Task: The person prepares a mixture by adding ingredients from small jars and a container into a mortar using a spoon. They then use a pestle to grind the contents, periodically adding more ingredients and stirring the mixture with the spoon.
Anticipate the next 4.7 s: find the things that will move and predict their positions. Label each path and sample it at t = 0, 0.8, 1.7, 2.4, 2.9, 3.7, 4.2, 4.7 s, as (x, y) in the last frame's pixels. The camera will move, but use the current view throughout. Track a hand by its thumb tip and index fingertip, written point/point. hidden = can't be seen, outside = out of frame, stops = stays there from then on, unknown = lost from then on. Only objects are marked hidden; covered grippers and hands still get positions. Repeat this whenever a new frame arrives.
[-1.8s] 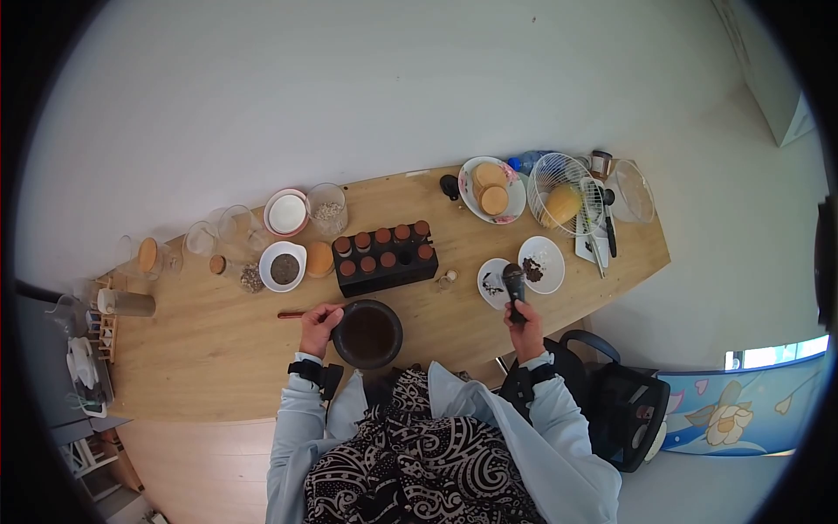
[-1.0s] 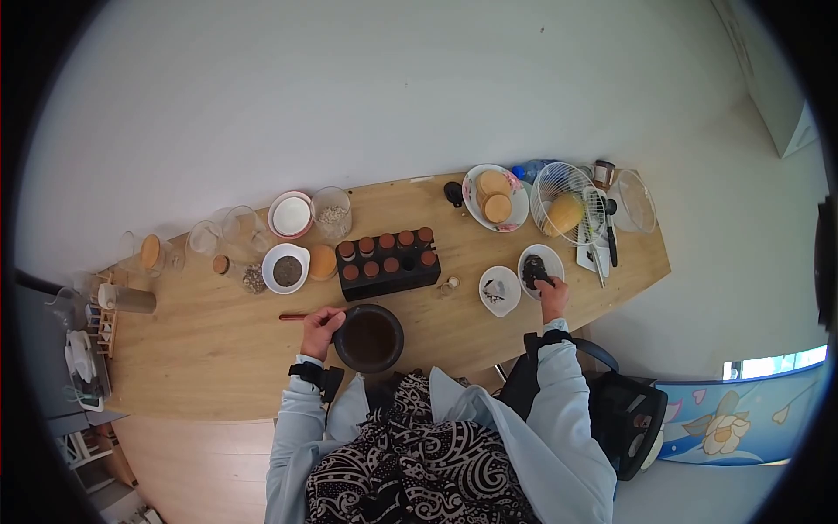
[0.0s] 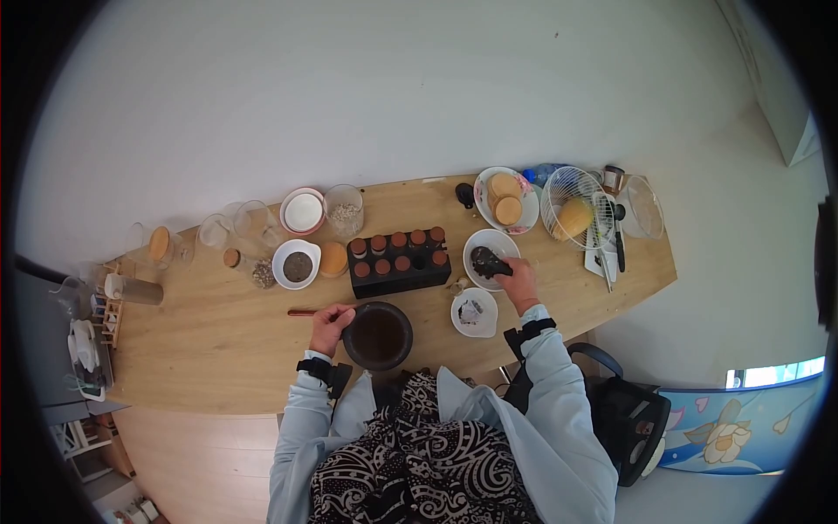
white spouted bowl with spice bits: (474, 313) (474, 313) (474, 313) (474, 313) (474, 313) (474, 313) (476, 312) (438, 325)
clear plastic funnel: (470, 312) (470, 312) (473, 282) (466, 279) (466, 279) (487, 280) (490, 316) (441, 312)
small glass spice vial: (454, 288) (454, 288) (454, 288) (454, 288) (454, 288) (454, 288) (443, 295) (430, 303)
left hand: (352, 312)/(354, 308) (351, 311)/(354, 308) (353, 313)/(356, 308) (352, 312)/(355, 308) (352, 312)/(355, 307) (435, 305)/(440, 281) (455, 298)/(462, 286) (428, 314)/(433, 297)
right hand: (497, 276)/(501, 261) (500, 276)/(509, 261) (475, 301)/(479, 301) (476, 303)/(476, 302) (475, 304)/(475, 301) (490, 299)/(492, 295) (494, 323)/(497, 321) (451, 323)/(453, 319)

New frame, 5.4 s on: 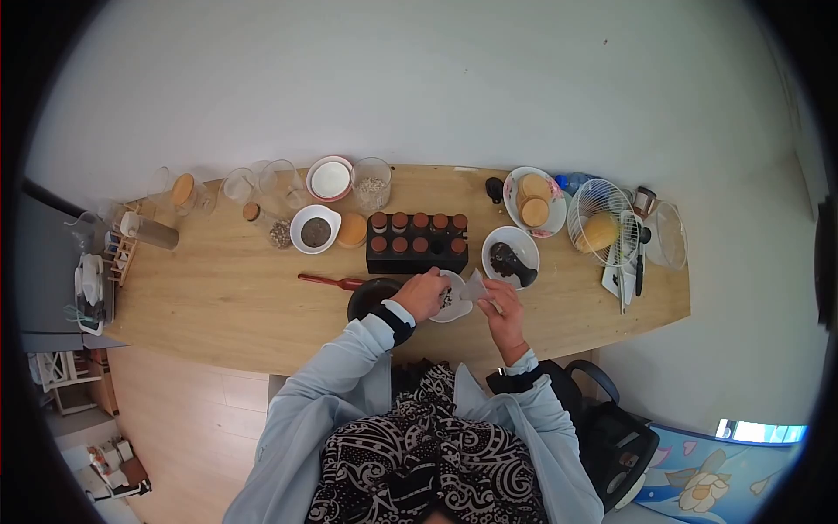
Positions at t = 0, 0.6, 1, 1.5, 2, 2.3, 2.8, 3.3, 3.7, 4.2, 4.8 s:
clear plastic funnel: (473, 288) (456, 285) stops
reddish wooden spoon: (333, 280) (333, 280) (333, 280) (340, 282) (339, 289) (323, 287) (409, 304) (395, 315) (397, 317) (408, 321) (401, 320)
left hand: (438, 302)/(447, 285) (445, 303)/(453, 285) (429, 299)/(434, 277) (330, 288)/(325, 277) (320, 301)/(319, 291) (315, 306)/(312, 303) (358, 306)/(356, 299) (351, 308)/(355, 292) stops
right hand: (480, 303)/(483, 296) (471, 312)/(461, 300) (467, 312)/(461, 300) (464, 340)/(464, 334) (426, 341)/(425, 334) (412, 342)/(413, 333) (407, 323)/(406, 306) (406, 339)/(395, 315) (412, 340)/(396, 318) stops

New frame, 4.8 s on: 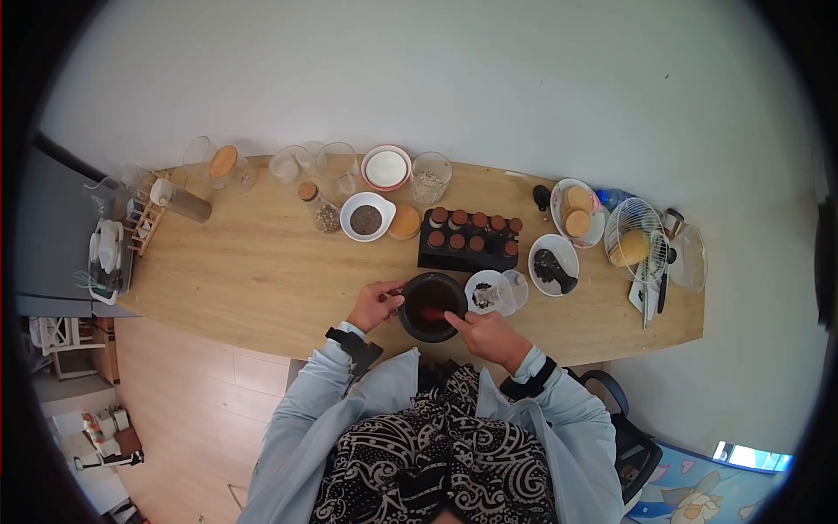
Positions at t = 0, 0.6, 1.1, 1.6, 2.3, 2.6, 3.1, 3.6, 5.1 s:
reddish wooden spoon: (440, 316) (442, 297) (447, 305) (445, 307) (439, 311) (453, 315) (450, 310) (454, 313) (469, 321)
right hand: (467, 336)/(448, 311) (472, 325)/(456, 298) (476, 329)/(460, 306) (469, 331)/(456, 304) (463, 332)/(447, 308) (473, 337)/(459, 311) (471, 331)/(457, 308) (474, 336)/(463, 312) (475, 330)/(480, 328)

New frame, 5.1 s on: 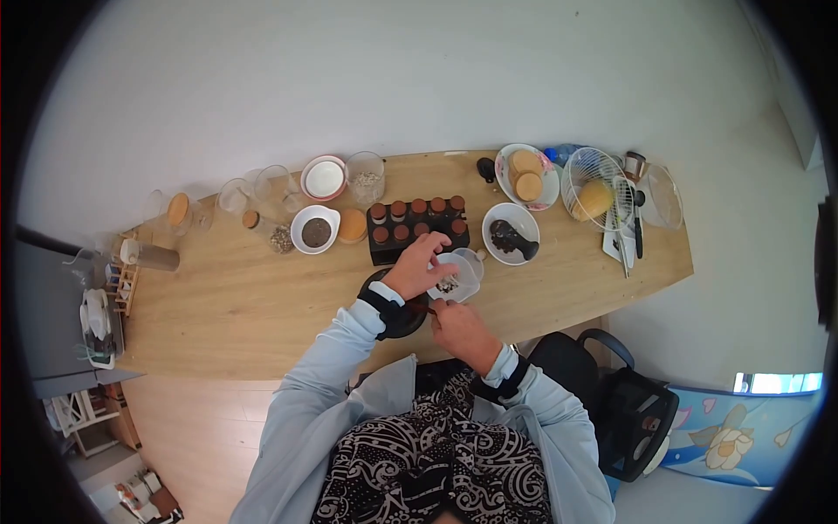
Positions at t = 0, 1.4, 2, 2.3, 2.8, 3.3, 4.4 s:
reddish wooden spoon: (424, 308) (409, 305) (424, 312) (474, 294) (493, 278) (489, 281) (413, 293)
left hand: (454, 274)/(452, 245) (361, 294)/(370, 285) (360, 290)/(367, 285) (360, 287)/(364, 285) (398, 274)/(398, 263) (363, 283)/(361, 273) (365, 297)/(367, 286)
right hand: (435, 316)/(440, 313) (427, 304)/(426, 303) (452, 312)/(446, 312) (507, 301)/(502, 301) (512, 298)/(513, 287) (512, 311)/(515, 298) (426, 314)/(429, 311)

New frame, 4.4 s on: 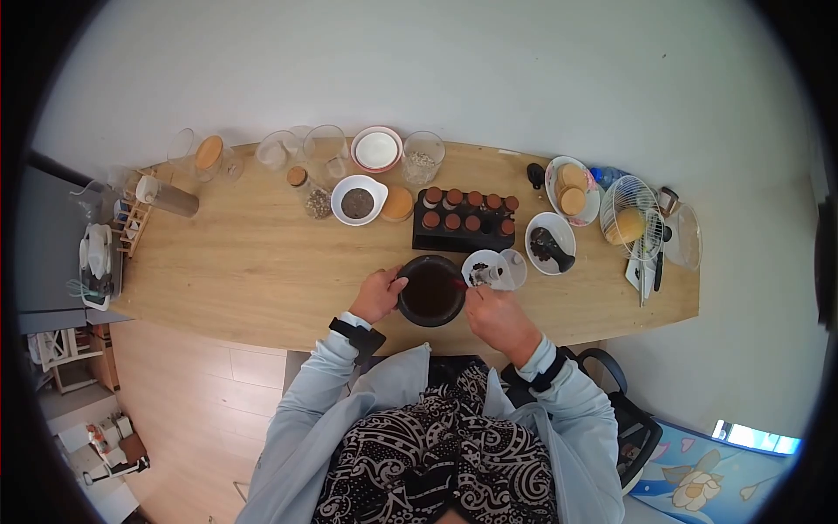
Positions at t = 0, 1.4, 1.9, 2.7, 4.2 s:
reddish wooden spoon: (462, 286) (445, 292) (452, 305) (439, 295) (447, 294)
right hand: (471, 309)/(475, 307) (469, 326)/(458, 308) (476, 332)/(458, 314) (457, 322)/(449, 305) (461, 319)/(459, 305)

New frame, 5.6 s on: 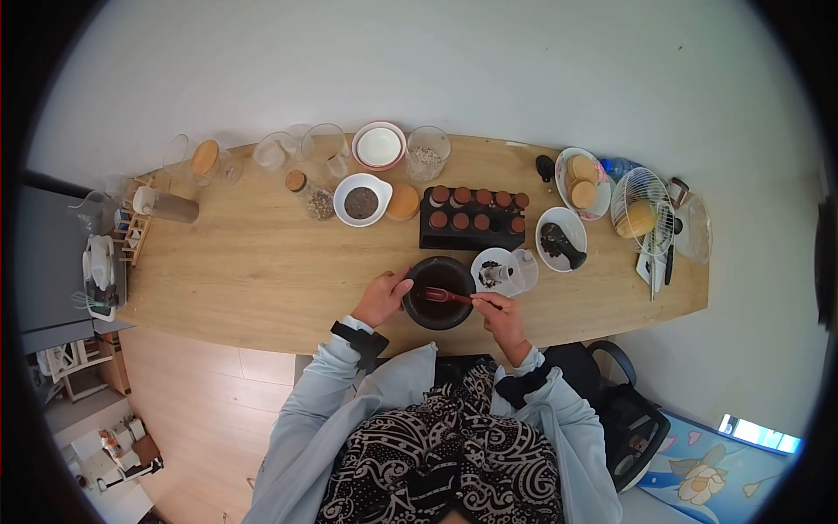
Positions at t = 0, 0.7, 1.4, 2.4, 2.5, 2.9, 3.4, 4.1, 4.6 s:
reddish wooden spoon: (458, 297) (462, 303) (553, 292) (534, 297) (513, 308) (458, 293) (465, 307) (467, 300) (472, 307)
left hand: (410, 282)/(411, 272) (410, 282)/(411, 272) (409, 282)/(413, 272) (420, 294)/(412, 273) (417, 292)/(410, 280) (423, 282)/(410, 279) (428, 288)/(410, 279) (432, 288)/(407, 279) (441, 293)/(410, 281)
right hand: (477, 301)/(472, 298) (487, 306)/(480, 304) (580, 309)/(575, 304) (559, 330)/(563, 318) (537, 335)/(540, 321) (479, 323)/(472, 302) (486, 336)/(480, 319) (489, 330)/(483, 309) (491, 331)/(485, 312)

